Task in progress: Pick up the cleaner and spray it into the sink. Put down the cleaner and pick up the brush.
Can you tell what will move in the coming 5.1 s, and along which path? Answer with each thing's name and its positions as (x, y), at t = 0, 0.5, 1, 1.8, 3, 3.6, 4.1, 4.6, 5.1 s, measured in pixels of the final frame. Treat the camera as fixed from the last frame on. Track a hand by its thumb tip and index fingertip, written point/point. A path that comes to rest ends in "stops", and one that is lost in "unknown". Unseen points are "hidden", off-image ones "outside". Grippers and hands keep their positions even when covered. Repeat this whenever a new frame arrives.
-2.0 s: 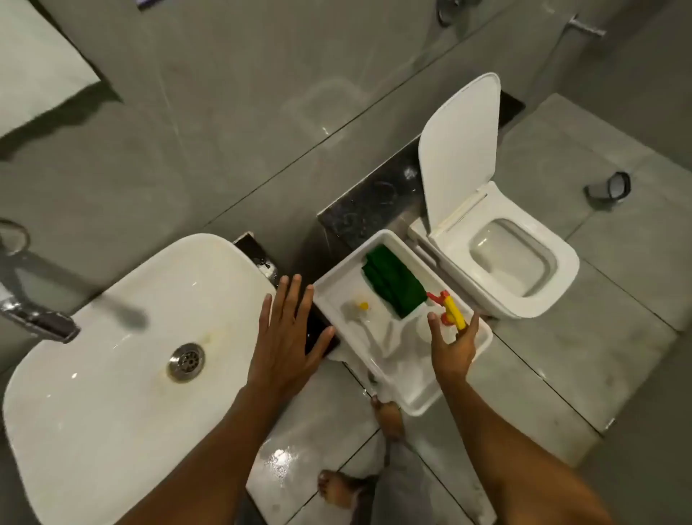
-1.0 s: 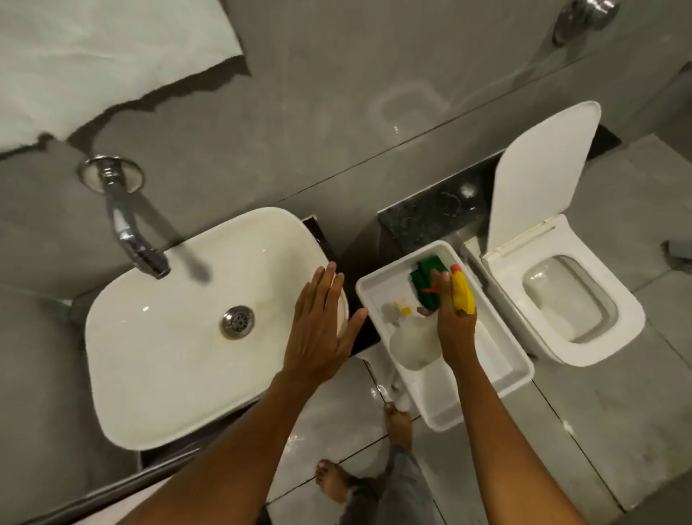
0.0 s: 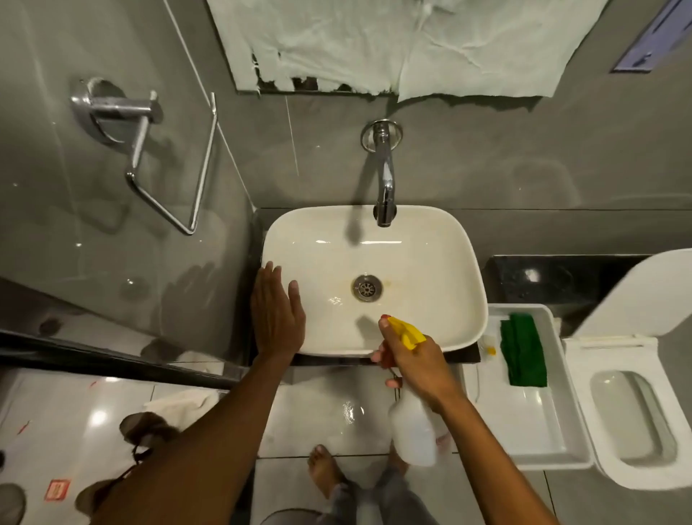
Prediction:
white spray bottle with yellow and red trigger: (411, 406) (420, 421) (446, 434) (407, 441) (544, 397) (559, 417) (553, 432) stops
left hand: (291, 284)/(278, 271) (294, 285)/(281, 274) (297, 285)/(282, 276) (295, 285)/(282, 277) (525, 337)/(509, 291) (513, 326)/(501, 296) (517, 327)/(503, 298) (513, 324)/(500, 298) (513, 323)/(501, 298)
right hand: (385, 319)/(377, 331) (407, 325)/(398, 351) (456, 339)/(442, 350) (397, 350)/(388, 355) (560, 362)/(555, 365) (566, 390)/(570, 389) (564, 421)/(581, 441) (485, 366)/(496, 367) (489, 370)/(489, 373)

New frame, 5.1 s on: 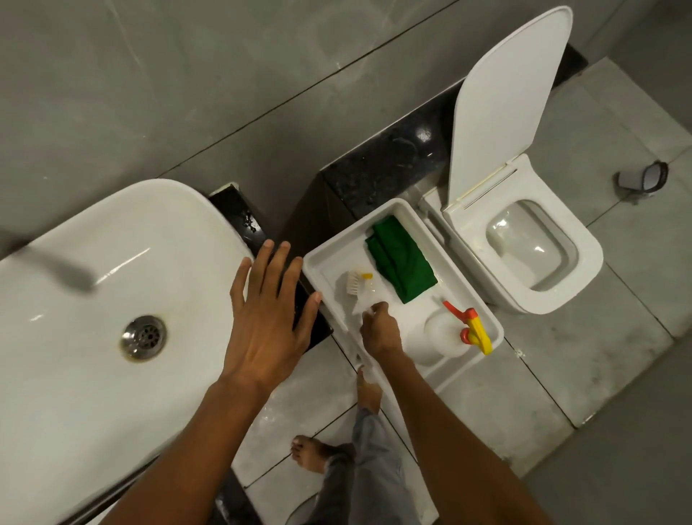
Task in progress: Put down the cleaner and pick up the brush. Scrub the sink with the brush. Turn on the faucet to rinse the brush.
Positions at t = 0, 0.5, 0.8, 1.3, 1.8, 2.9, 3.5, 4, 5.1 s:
white scrub brush with yellow tip: (364, 297) (309, 222) (171, 274) (122, 369) (130, 309) (13, 401) (108, 411) (184, 348) (161, 338)
left hand: (315, 289)/(295, 257) (159, 327)/(130, 298) outside outside outside outside outside outside outside
right hand: (366, 313)/(371, 313) (328, 262)/(318, 274) (187, 305)/(206, 288) (130, 398)/(152, 380) (127, 338)/(157, 323) (38, 433)/(54, 413) (109, 433)/(136, 404) (182, 365)/(210, 330) (165, 367)/(188, 360)

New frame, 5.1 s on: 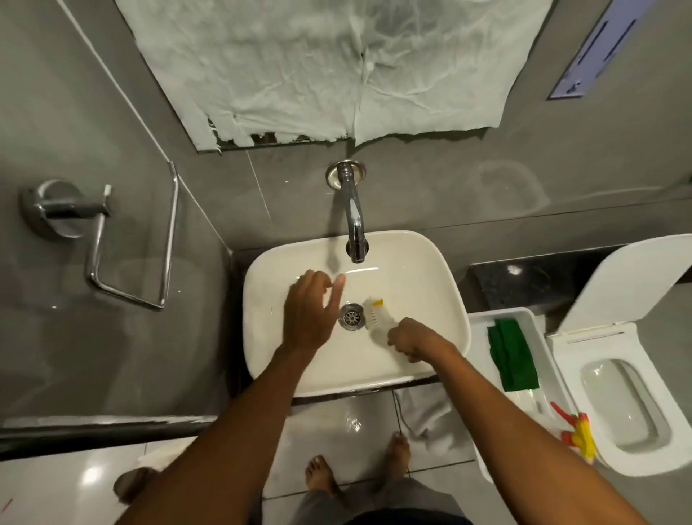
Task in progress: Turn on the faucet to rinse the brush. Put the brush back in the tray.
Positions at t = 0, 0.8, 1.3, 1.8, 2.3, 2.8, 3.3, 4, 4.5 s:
white scrub brush with yellow tip: (382, 322) (362, 307) (365, 306) (365, 309) (365, 303) (365, 310) (378, 296) (387, 299) (513, 316)
left hand: (337, 276)/(329, 293) (364, 254)/(343, 265) (374, 251)/(360, 248) (365, 247)/(364, 245) (367, 247)/(364, 245) (373, 243)/(352, 253) (370, 239)/(346, 249) (384, 235)/(355, 230) (495, 318)/(476, 300)
right hand: (389, 339)/(393, 343) (374, 326)/(375, 338) (375, 323)/(378, 330) (377, 327)/(371, 338) (372, 323)/(356, 323) (377, 328)/(381, 333) (388, 319)/(385, 322) (398, 320)/(390, 323) (520, 342)/(506, 343)

